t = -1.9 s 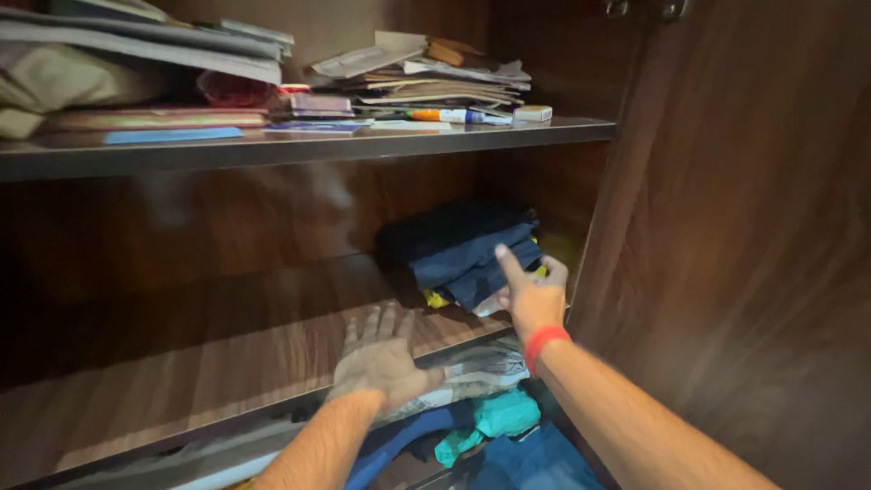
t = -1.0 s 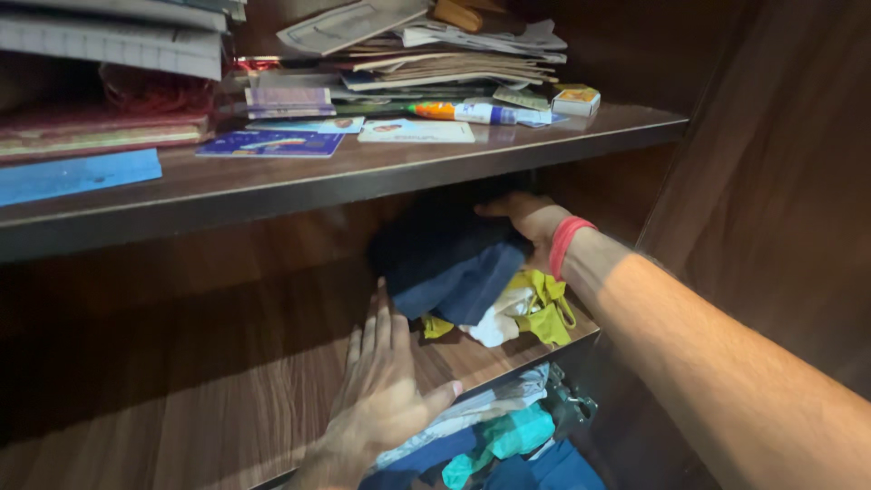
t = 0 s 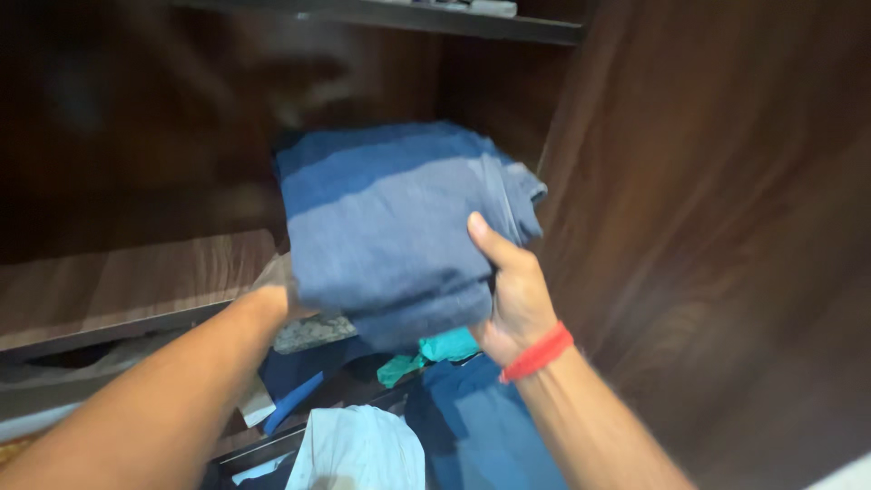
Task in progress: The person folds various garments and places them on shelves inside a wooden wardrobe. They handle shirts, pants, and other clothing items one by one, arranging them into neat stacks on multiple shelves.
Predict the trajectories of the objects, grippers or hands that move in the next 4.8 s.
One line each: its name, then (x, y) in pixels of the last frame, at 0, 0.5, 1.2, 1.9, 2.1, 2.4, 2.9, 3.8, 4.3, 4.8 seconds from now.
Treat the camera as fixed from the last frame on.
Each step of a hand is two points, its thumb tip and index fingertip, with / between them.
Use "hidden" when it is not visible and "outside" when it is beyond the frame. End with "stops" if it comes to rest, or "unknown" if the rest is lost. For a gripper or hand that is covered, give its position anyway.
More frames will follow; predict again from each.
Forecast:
folded navy pants: (401, 229) outside outside outside stops
yellow-green top: (414, 159) (414, 159) (414, 159) (414, 159) (414, 159) (414, 159) (414, 159) (384, 120) (378, 254) (265, 399)
left hand: (352, 247)/(335, 239) outside/(452, 428) outside outside/(457, 467) (459, 435)/(425, 355) (399, 293)/(382, 255) (349, 201)/(338, 171) (333, 114)/(325, 95) (286, 319)/(298, 243) outside
right hand: (477, 218)/(442, 209) outside/(628, 471) outside outside (467, 429)/(474, 379) (401, 303)/(407, 276) (337, 234)/(349, 215) (337, 235)/(349, 187) (360, 274)/(365, 251) (294, 441)/(292, 384)

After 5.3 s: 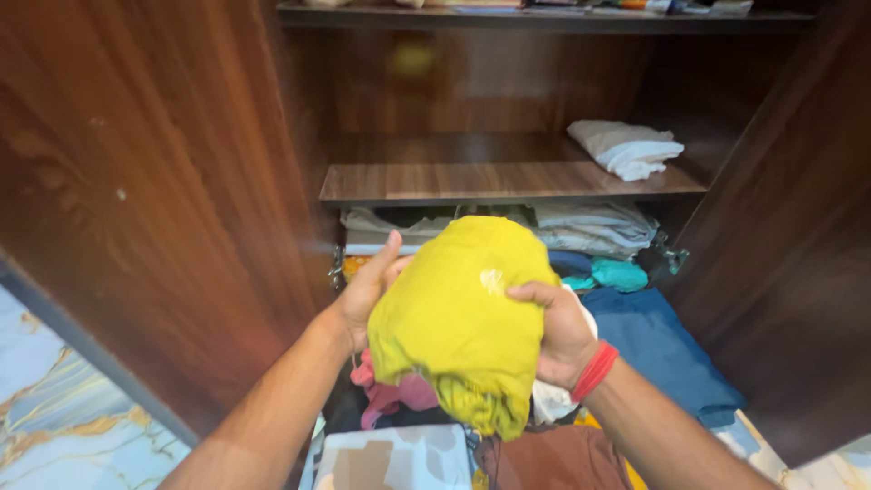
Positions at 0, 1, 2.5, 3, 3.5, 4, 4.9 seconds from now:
yellow-green top: (463, 320) (410, 472) (408, 447) hidden hidden hidden hidden
white textured towel: (625, 147) (625, 147) (625, 147) (625, 147) (632, 121) (622, 134) (647, 315)
left hand: (396, 237)/(452, 261) (422, 473)/(417, 415) (436, 397)/(442, 373) (570, 212)/(565, 199) (630, 119)/(592, 136) (632, 131)/(601, 143) (654, 341)/(635, 327)
right hand: (511, 290)/(470, 282) (448, 434)/(468, 397) (468, 375)/(463, 366) (581, 206)/(588, 191) (647, 130)/(651, 140) (632, 142)/(631, 160) (691, 317)/(669, 300)

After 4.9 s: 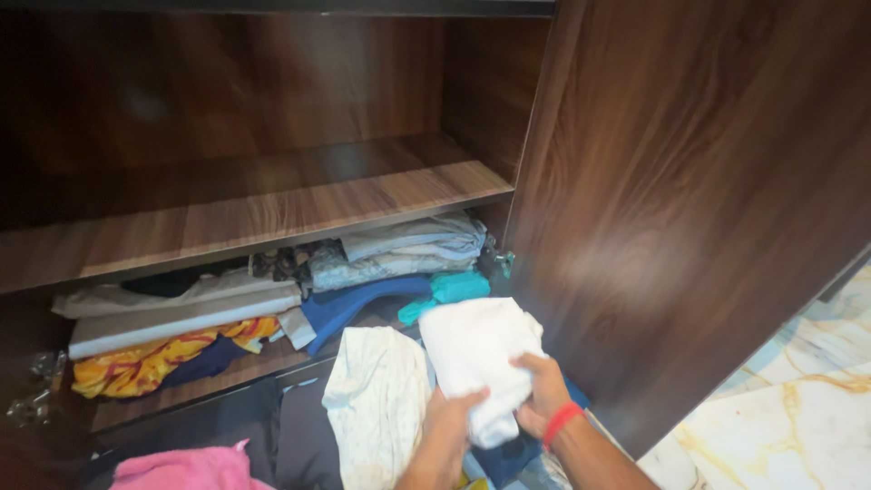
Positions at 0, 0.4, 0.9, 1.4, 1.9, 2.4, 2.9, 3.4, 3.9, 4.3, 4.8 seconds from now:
white textured towel: (480, 361) (501, 383) (501, 365) stops
left hand: (486, 395)/(471, 377) (498, 462)/(464, 421) (411, 387)/(416, 372) (274, 223)/(261, 200) (282, 178)/(274, 165) (291, 171)/(280, 163) (177, 201)/(152, 183) (96, 234)/(45, 243) (100, 254)/(48, 224) (294, 309)/(266, 235) (276, 423)/(263, 345)
right hand: (512, 362)/(494, 342) (534, 392)/(532, 370) (432, 324)/(431, 292) (295, 225)/(297, 200) (289, 180)/(285, 170) (296, 174)/(292, 170) (383, 177)/(391, 160) (426, 187)/(441, 181) (443, 208)/(452, 185) (302, 296)/(294, 233) (297, 393)/(282, 335)

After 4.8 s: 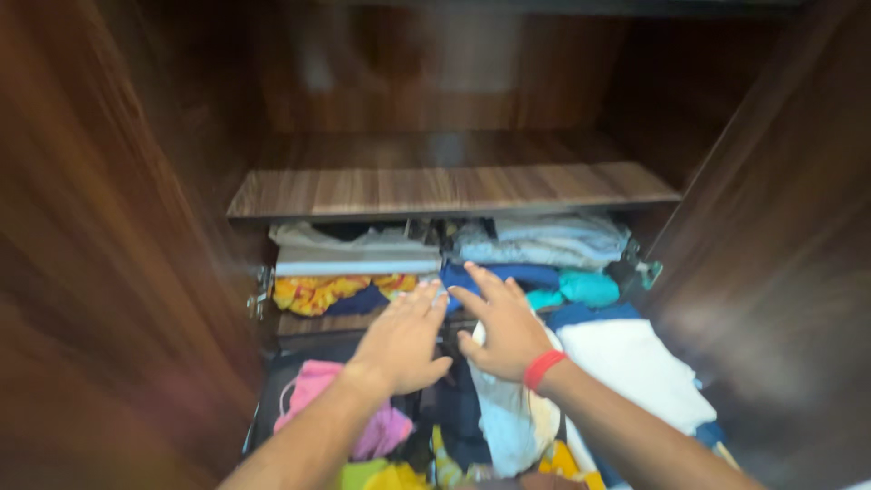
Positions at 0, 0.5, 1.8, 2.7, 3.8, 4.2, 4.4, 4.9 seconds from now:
yellow-green top: (381, 478) (381, 478) outside (366, 265) (319, 164) (317, 159) stops
left hand: (441, 357)/(437, 290) (370, 452)/(376, 427) outside (330, 206)/(337, 188) (320, 187)/(296, 160) (318, 179)/(294, 157) (310, 178)/(284, 150) (266, 232)/(251, 224)
right hand: (464, 337)/(458, 285) (458, 486)/(432, 450) outside (411, 238)/(410, 202) (344, 183)/(355, 157) (339, 174)/(350, 153) (342, 170)/(367, 155) (343, 183)/(361, 171)

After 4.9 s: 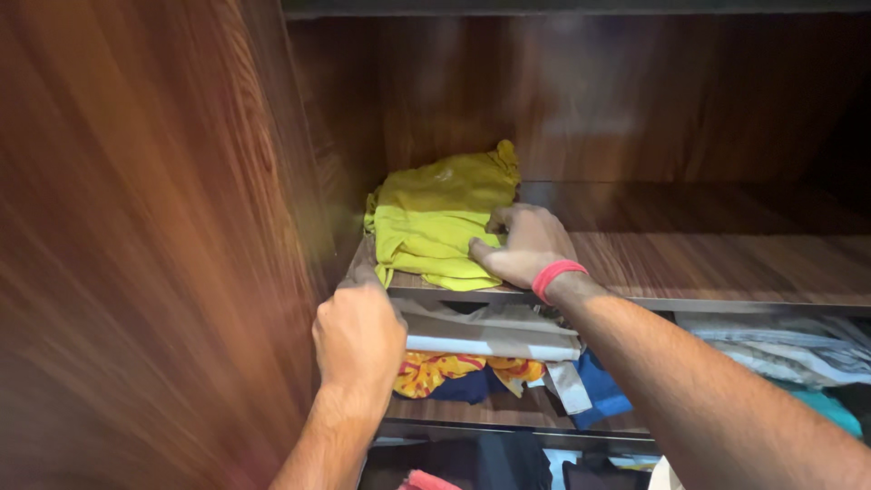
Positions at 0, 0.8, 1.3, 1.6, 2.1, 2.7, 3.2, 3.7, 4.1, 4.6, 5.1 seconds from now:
smooth white folded cloth: hidden hidden hidden hidden hidden hidden outside outside outside (635, 348) (594, 230)
left hand: (380, 300)/(364, 288) (382, 264)/(370, 253) (420, 254)/(382, 252) (401, 248)/(388, 235) (452, 266)/(428, 217) (439, 354)/(372, 266) outside outside outside (588, 420)/(580, 384) (565, 265)/(515, 207)
right hand: (471, 245)/(491, 228) (466, 241)/(470, 233) (474, 218)/(480, 222) (462, 258)/(470, 229) (455, 256)/(481, 218) (487, 294)/(551, 224) outside outside outside (699, 376)/(673, 343) (630, 285)/(626, 237)

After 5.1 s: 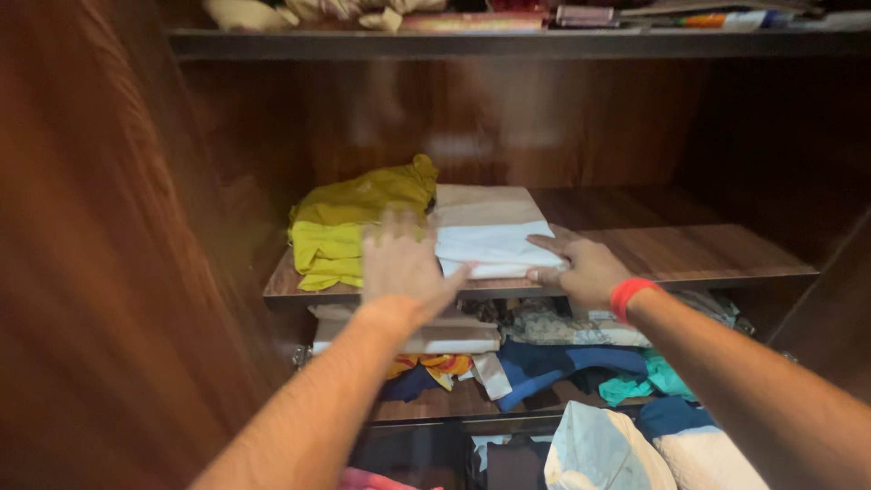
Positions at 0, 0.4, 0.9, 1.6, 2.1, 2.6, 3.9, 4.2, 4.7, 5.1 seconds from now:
smooth white folded cloth: (493, 231) (477, 218) stops
left hand: (468, 263)/(425, 216) (435, 272)/(404, 236) (431, 272)/(399, 235) (420, 394)/(380, 297) outside outside outside outside outside outside/(445, 443)
right hand: (531, 276)/(528, 235) (520, 254)/(512, 221) (490, 261)/(515, 208) (503, 352)/(538, 266) outside outside outside outside outside outside

